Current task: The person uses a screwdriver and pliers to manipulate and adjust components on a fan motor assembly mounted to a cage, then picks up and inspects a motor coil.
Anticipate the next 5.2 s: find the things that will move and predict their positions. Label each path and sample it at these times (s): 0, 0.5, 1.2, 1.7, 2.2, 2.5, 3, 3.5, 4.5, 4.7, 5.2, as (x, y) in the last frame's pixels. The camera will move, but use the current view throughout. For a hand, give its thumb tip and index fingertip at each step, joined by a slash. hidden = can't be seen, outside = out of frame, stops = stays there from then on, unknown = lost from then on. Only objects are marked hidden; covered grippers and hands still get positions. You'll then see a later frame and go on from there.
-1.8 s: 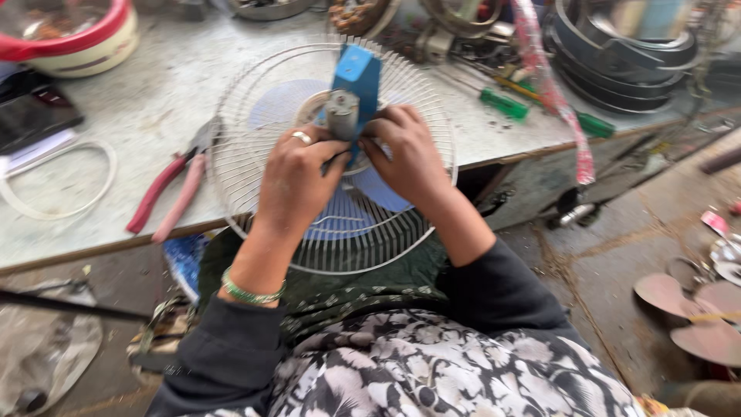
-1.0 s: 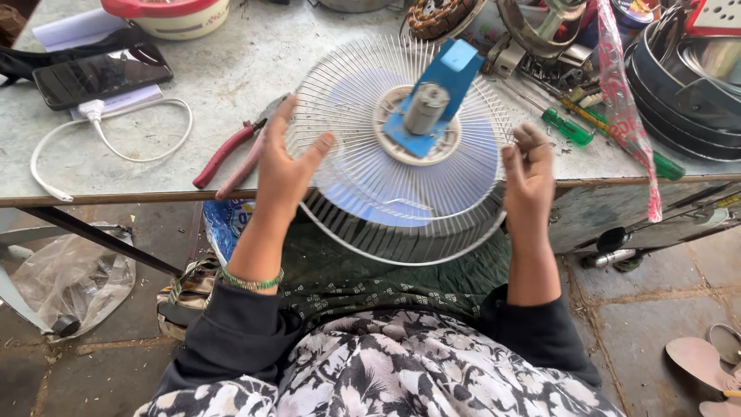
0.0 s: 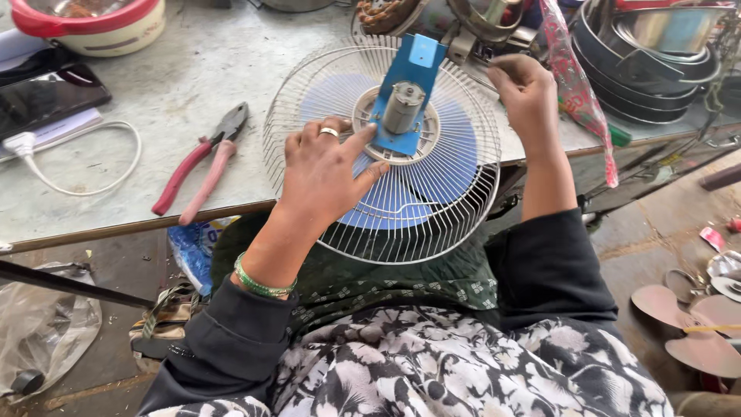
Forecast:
large green-handled screwdriver: (513, 96) (509, 91) (427, 225) (385, 247) (419, 256) (398, 293) (366, 365) (375, 314) (500, 97) stops
small green-handled screwdriver: (547, 91) (547, 91) (547, 91) (547, 91) (547, 91) (547, 91) (547, 91) (547, 91) (547, 91) (548, 68) (623, 51)
left hand: (384, 168)/(370, 126) (382, 178)/(368, 137) (416, 225)/(425, 181) (369, 235)/(393, 230) (389, 237)/(413, 219) (347, 262)/(381, 256) (233, 361)/(294, 364) (252, 290)/(279, 313) (255, 216)/(226, 192) (228, 212)/(213, 189) (287, 226)/(277, 205)
right hand: (492, 75)/(494, 66) (520, 107)/(523, 89) (462, 249)/(436, 225) (428, 265)/(394, 257) (458, 276)/(424, 280) (418, 303)/(389, 289) (375, 394)/(368, 359) (387, 345)/(364, 286) (537, 101)/(542, 86) (543, 84)/(551, 70) (609, 87)/(591, 84)

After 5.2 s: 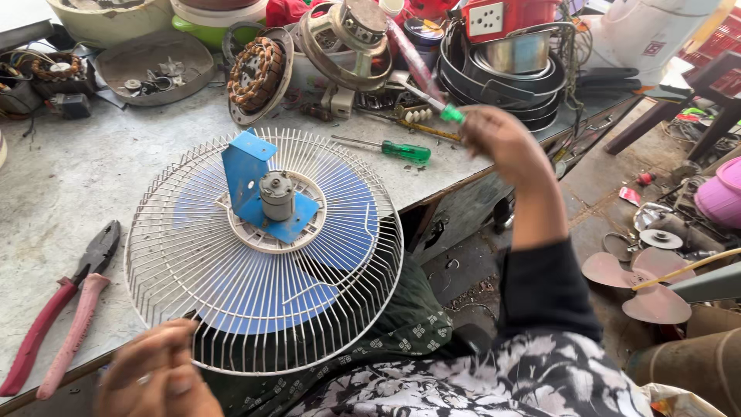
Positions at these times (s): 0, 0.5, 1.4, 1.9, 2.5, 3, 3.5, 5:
small green-handled screwdriver: (446, 110) (285, 406) outside outside outside outside outside (330, 372)
left hand: (178, 358)/(161, 337) (267, 393)/(286, 376) (295, 398)/(297, 360) (297, 393)/(302, 360) (296, 394)/(301, 368) (304, 391)/(307, 367) (256, 348)/(275, 325) (353, 322)/(343, 311)
right hand: (472, 120)/(459, 118) (328, 385)/(302, 382) (394, 324)/(370, 299) (394, 310)/(375, 292) (400, 315)/(373, 301) (403, 318)/(378, 304) (405, 317)/(385, 299) (422, 328)/(405, 306)

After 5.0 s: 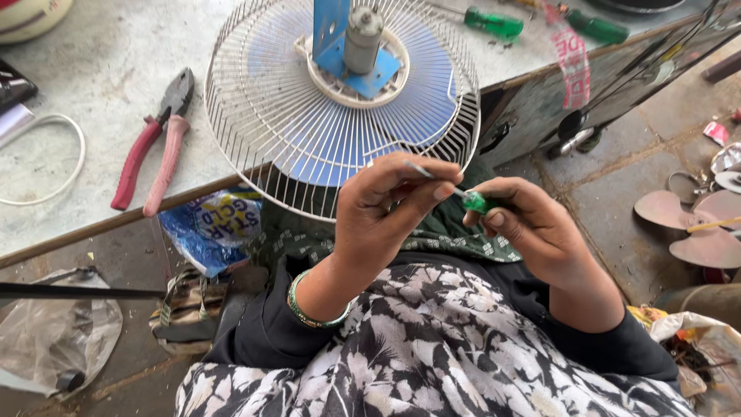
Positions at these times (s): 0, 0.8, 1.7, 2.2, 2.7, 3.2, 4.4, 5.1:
small green-handled screwdriver: (467, 197) (461, 205) (482, 201) (477, 212) (478, 211) (475, 215) stops
left hand: (441, 189)/(435, 174) (430, 198)/(436, 181) (426, 193)/(426, 171) (448, 212)/(442, 192) (447, 208)/(441, 195) (447, 212)/(440, 199) (456, 213)/(449, 201) (469, 209)/(460, 200)
right hand: (496, 215)/(480, 193) (483, 216)/(467, 196) (494, 219)/(487, 195) (485, 228)/(488, 198) (492, 225)/(484, 197) (500, 226)/(482, 203) (505, 229)/(481, 209) (488, 234)/(470, 208)

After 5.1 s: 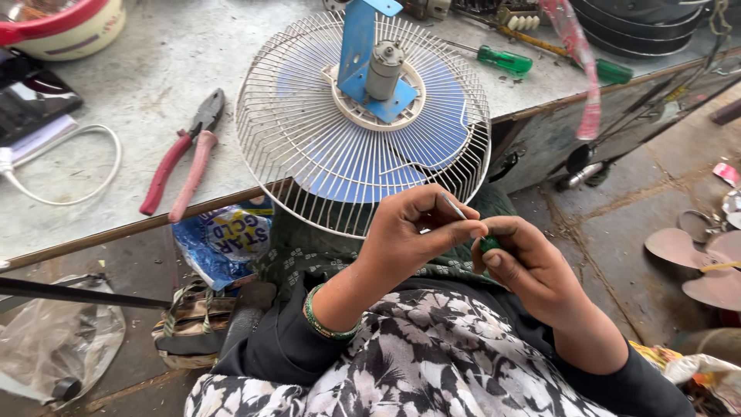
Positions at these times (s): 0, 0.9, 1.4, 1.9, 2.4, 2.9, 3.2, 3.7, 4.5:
wire fan cage with blue blades, motor and bracket: (368, 116) (375, 120) (365, 109) (352, 103) (362, 100) (367, 113) (370, 112) (370, 122) (382, 115)
small green-handled screwdriver: (483, 237) (429, 123) (414, 101) (424, 103) (485, 125) (594, 185) (608, 190) (602, 193) (591, 209)
left hand: (475, 229)/(466, 220) (359, 65)/(355, 45) (348, 69)/(353, 57) (339, 67)/(339, 57) (358, 101)/(348, 83) (365, 114)/(357, 104) (360, 110)/(353, 100) (350, 104)/(345, 96) (365, 107)/(358, 97)
right hand: (493, 255)/(477, 230) (436, 141)/(418, 115) (437, 116)/(405, 98) (435, 120)/(409, 101) (487, 145)/(472, 115) (588, 200)/(588, 171) (602, 206)/(604, 177) (602, 212)/(602, 183) (587, 223)/(586, 195)

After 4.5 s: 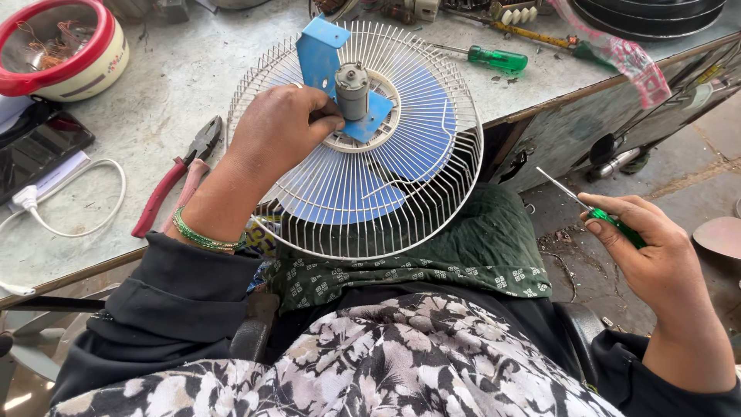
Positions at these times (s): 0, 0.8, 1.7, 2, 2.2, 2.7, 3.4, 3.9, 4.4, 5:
small green-handled screwdriver: (592, 211) (393, 139) (396, 144) (401, 136) (396, 146) (406, 138) (550, 127) (593, 113) (565, 115) (414, 101)
left hand: (339, 124)/(332, 115) (332, 137)/(330, 115) (335, 141)/(337, 125) (333, 141)/(337, 125) (333, 137)/(336, 124) (341, 134)/(335, 126) (325, 128)/(326, 129) (344, 122)/(337, 118) unknown
right hand: (588, 225)/(585, 196) (404, 154)/(386, 134) (402, 158)/(380, 140) (409, 151)/(390, 131) (402, 157)/(380, 141) (416, 152)/(395, 133) (542, 138)/(546, 113) (582, 123)/(596, 95) (557, 126)/(564, 101) (421, 112)/(405, 94)

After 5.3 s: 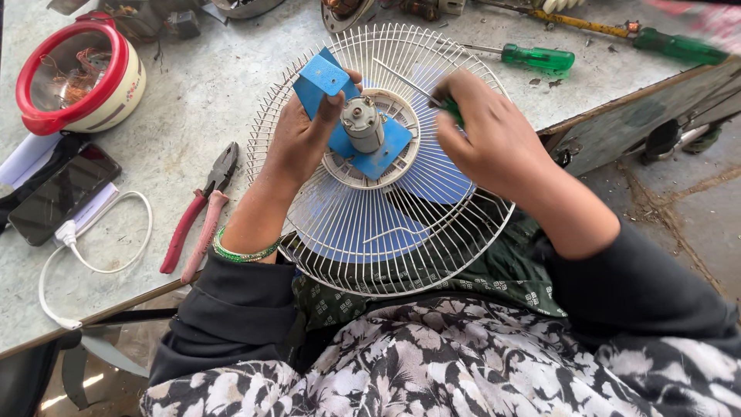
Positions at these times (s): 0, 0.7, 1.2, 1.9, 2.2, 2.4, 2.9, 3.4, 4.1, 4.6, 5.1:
wire fan cage with blue blades, motor and bracket: (375, 155) (381, 163) (381, 164) (387, 167) (383, 164) (384, 163) (381, 163) (381, 163) (387, 162) (379, 163) (373, 166)
small green-handled screwdriver: (439, 102) (400, 106) (399, 105) (409, 106) (411, 105) (410, 105) (411, 108) (416, 105) (401, 94) (401, 98) (383, 97)
left hand: (337, 96)/(353, 83) (347, 95)/(365, 86) (342, 91)/(368, 84) (391, 153)/(324, 92) (386, 153)/(323, 90) (387, 151)/(324, 90) (388, 153)/(334, 93) (391, 153)/(342, 96) (391, 149)/(330, 87) (384, 146)/(330, 90) (346, 125)/(333, 94)
right hand: (433, 118)/(441, 100) (393, 129)/(390, 111) (391, 125)/(383, 104) (401, 132)/(395, 114) (400, 137)/(401, 115) (398, 132)/(395, 116) (396, 134)/(393, 118) (400, 131)/(397, 117) (423, 98)/(410, 75) (429, 90)/(425, 74) (409, 84)/(405, 76)

